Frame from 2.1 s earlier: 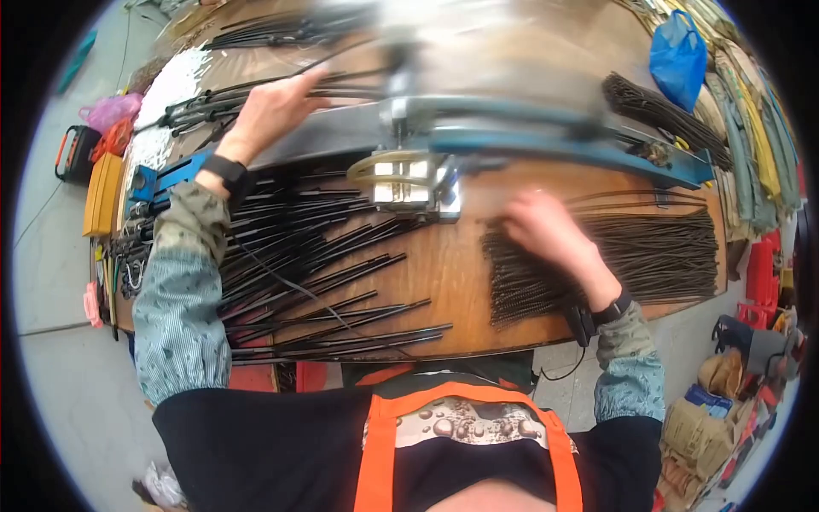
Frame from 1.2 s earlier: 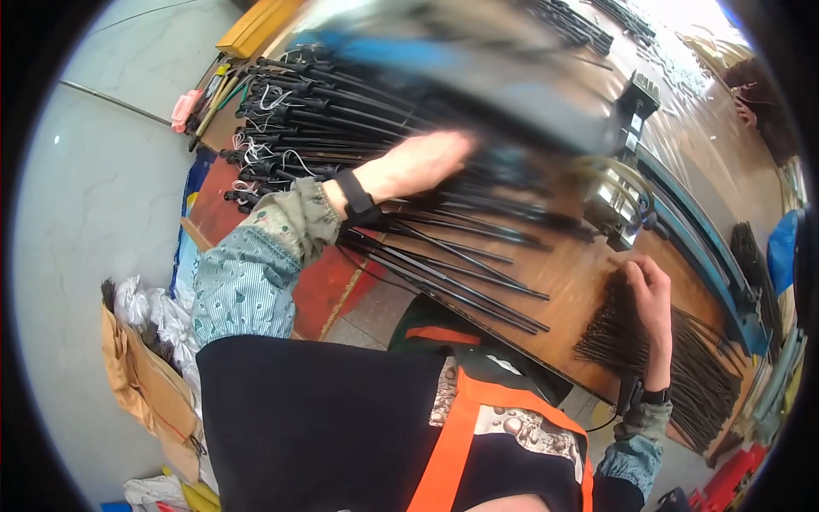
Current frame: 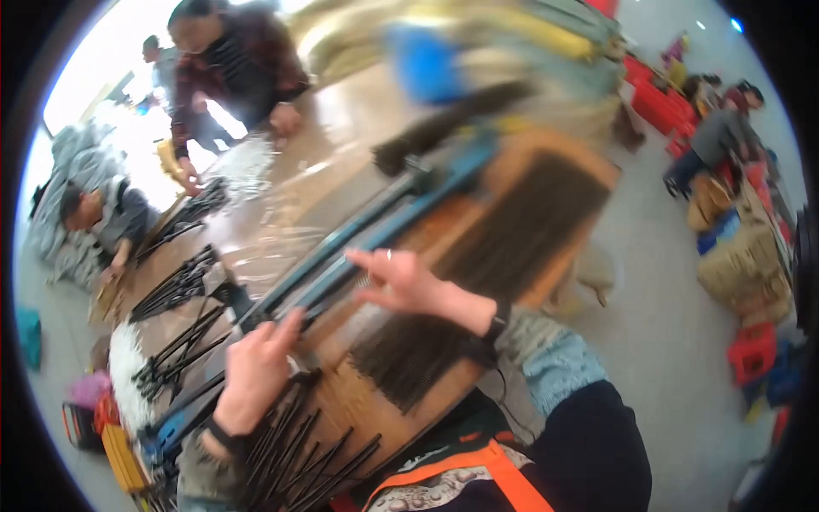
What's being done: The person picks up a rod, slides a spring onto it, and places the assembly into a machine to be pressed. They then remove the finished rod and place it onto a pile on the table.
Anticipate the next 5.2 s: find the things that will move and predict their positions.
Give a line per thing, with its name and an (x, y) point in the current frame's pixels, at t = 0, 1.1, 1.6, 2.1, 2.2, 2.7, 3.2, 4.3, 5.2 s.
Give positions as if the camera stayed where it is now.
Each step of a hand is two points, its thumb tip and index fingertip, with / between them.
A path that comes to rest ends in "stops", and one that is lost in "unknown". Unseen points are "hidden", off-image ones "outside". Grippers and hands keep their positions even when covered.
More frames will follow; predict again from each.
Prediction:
black umbrella shaft rod: (237, 371) (224, 387) (171, 376) (172, 429) (171, 425) (170, 408) (171, 418) (203, 372) (216, 360)
long dark coil spring: (384, 262) (332, 309) (215, 281) (173, 329) (173, 324) (174, 307) (172, 317) hidden hidden
left hand: (281, 340)/(288, 315) (255, 381)/(262, 355) (176, 386)/(168, 370) (173, 421)/(163, 409) (173, 416)/(165, 405) (173, 395)/(166, 386) (171, 405)/(164, 395) (237, 333)/(233, 340) (238, 332)/(235, 337)
right hand: (360, 292)/(354, 255) (340, 319)/(321, 303) (300, 298)/(297, 289) (226, 321)/(229, 315) (222, 325)/(225, 319) (228, 318)/(229, 316) (221, 328)/(223, 325) (338, 244)/(344, 239) (333, 322)/(324, 314)

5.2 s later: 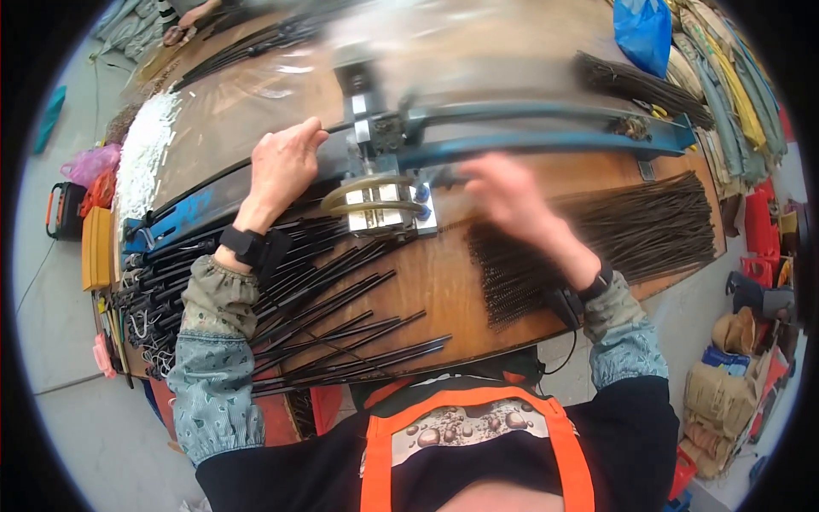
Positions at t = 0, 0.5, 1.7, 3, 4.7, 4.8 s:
black umbrella shaft rod: (262, 156) (222, 132) (235, 76) stops
black umbrella shaft rod: hidden hidden (348, 266) (276, 197) (152, 244) (152, 246)
long dark coil spring: hidden hidden (560, 225) (532, 158) (236, 79) (231, 82)
left hand: (319, 130)/(310, 134) (267, 131)/(265, 120) (405, 265)/(403, 255) (374, 181)/(410, 155) (165, 221)/(157, 192) (165, 225)/(157, 197)
right hand: (464, 178)/(460, 163) (446, 223)/(450, 211) (490, 241)/(460, 220) (543, 162)/(540, 154) (332, 116)/(332, 112) (330, 118)/(330, 113)

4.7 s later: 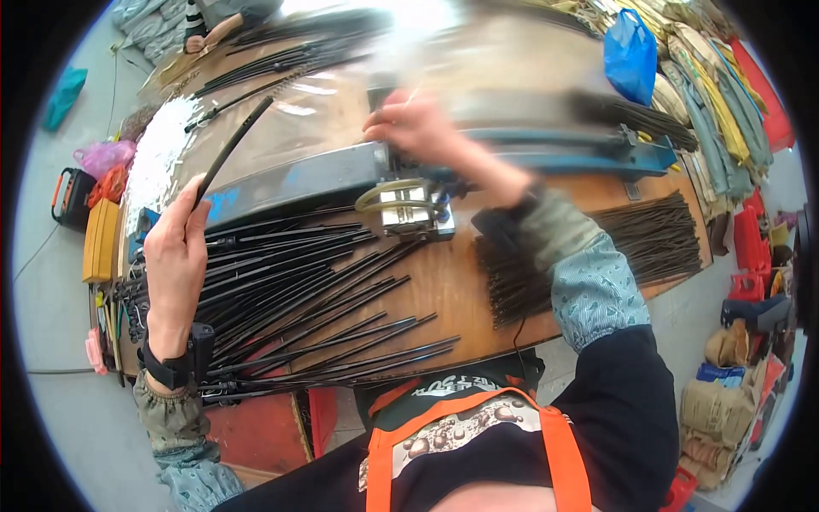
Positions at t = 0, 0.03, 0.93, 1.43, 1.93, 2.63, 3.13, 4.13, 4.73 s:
black umbrella shaft rod: (186, 218) (185, 220) (268, 171) (290, 162) (276, 172) (244, 134) hidden hidden hidden
black umbrella shaft rod: hidden hidden hidden hidden hidden hidden hidden (323, 371) (329, 346)
left hand: (203, 197)/(200, 169) (202, 202)/(198, 174) (359, 145)/(351, 146) (357, 148)/(347, 151) (347, 150)/(337, 154) (275, 135)/(279, 123) (435, 326)/(444, 293) (397, 351)/(387, 346) (409, 325)/(407, 309)
right hand: (366, 130)/(364, 127) (363, 132)/(363, 128) (535, 130)/(539, 128) (533, 134)/(533, 129) (483, 194)/(479, 174) (494, 297)/(475, 259) (486, 266)/(473, 241) (496, 277)/(491, 265) (489, 286)/(485, 278)

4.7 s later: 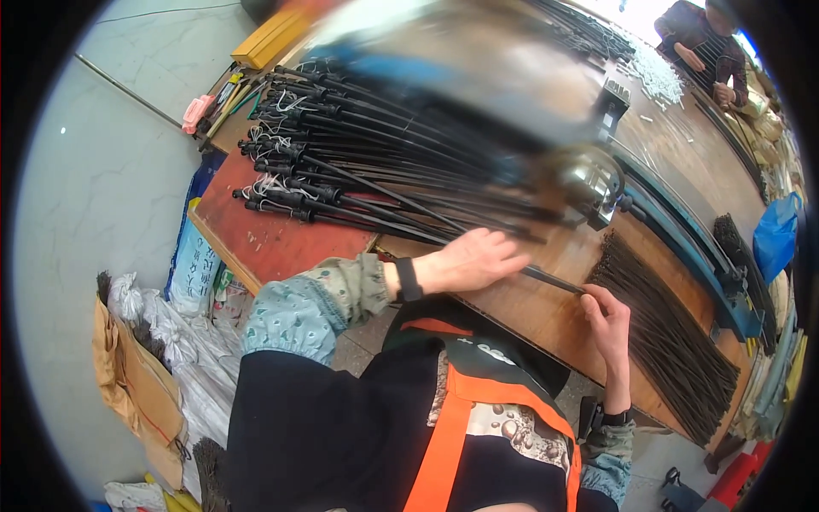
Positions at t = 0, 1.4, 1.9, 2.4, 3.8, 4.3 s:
black umbrella shaft rod: (429, 237) (651, 214) (617, 154) (573, 137) (421, 58) (434, 73)
long dark coil spring: (640, 358) (695, 327) (675, 290) (660, 261) (569, 46) (564, 111)
left hand: (503, 275)/(514, 261) (654, 233)/(672, 240) (633, 194)/(651, 204) (599, 171)/(627, 181) (453, 56)/(460, 44) (474, 80)/(487, 71)
right hand: (581, 298)/(582, 292) (689, 298)/(709, 288) (676, 290)/(688, 278) (660, 262)/(670, 253) (583, 114)/(584, 112) (647, 172)/(649, 174)

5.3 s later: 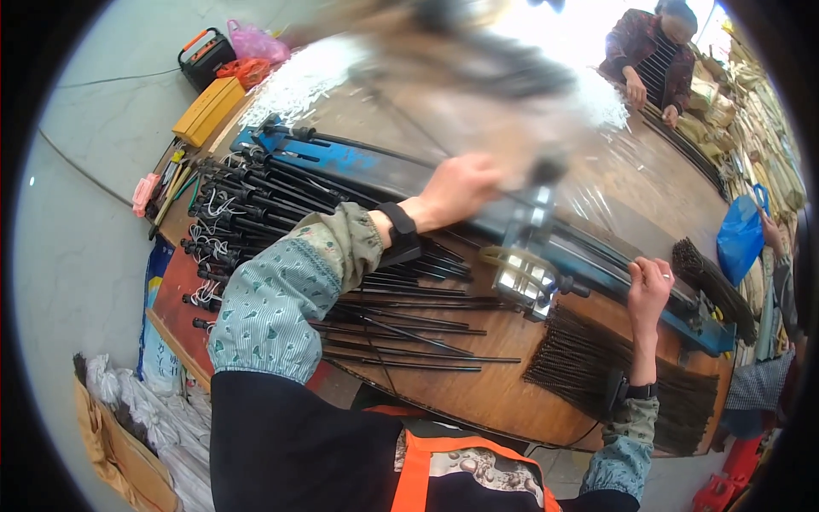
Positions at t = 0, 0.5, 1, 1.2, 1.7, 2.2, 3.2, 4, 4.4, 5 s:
black umbrella shaft rod: (429, 164) (397, 155) (386, 121) (377, 122) (407, 100) stops
black umbrella shaft rod: hidden hidden hidden hidden hidden hidden (375, 380) (525, 311) (579, 266) (549, 248)
long dark coil spring: hidden hidden hidden hidden hidden hidden (602, 421) (611, 378) (641, 341) (632, 323)
left hand: (499, 193)/(488, 183) (489, 186)/(480, 183) (466, 157)/(471, 154) (429, 133)/(441, 124) (586, 496)/(588, 487) (433, 478)/(446, 479) (457, 393)/(460, 382) (536, 333)/(559, 328) (587, 288)/(613, 290) (558, 266)/(591, 268)
right hand: (634, 264)/(638, 262) (579, 292)/(589, 276) (552, 349)/(564, 342) (529, 388)/(533, 380) (528, 384)/(530, 374) (534, 385)/(535, 375) (531, 384)/(530, 386) (586, 372)/(620, 351) (634, 344)/(661, 327) (618, 334)/(631, 320)

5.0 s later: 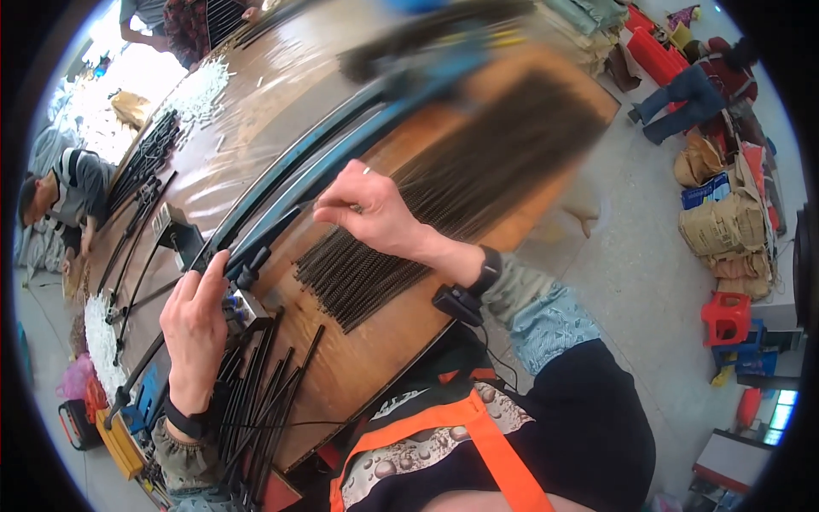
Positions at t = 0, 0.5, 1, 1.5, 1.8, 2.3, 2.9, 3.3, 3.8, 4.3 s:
black umbrella shaft rod: (186, 307) (188, 350) (190, 368) (126, 363) (136, 418) (143, 404) (147, 401) (156, 384) (156, 337) (158, 332)
long dark coil spring: (317, 202) (287, 236) (295, 254) (144, 212) (115, 296) (124, 287) (122, 287) (185, 291) hidden hidden
left hand: (215, 290)/(222, 257) (211, 334)/(209, 305) (221, 352)/(220, 325) (132, 356)/(122, 346) (135, 404)/(128, 397) (145, 390)/(138, 384) (146, 390)/(140, 385) (164, 352)/(160, 346) (192, 279)/(189, 284) (190, 283)/(188, 287)
right hand: (323, 223)/(315, 201) (301, 247)/(296, 233) (317, 253)/(302, 242) (247, 228)/(243, 218) (181, 268)/(183, 260) (184, 266)/(185, 258) (189, 281)/(190, 275) (268, 168)/(270, 167) (307, 140)/(311, 136) (300, 212)/(278, 202)

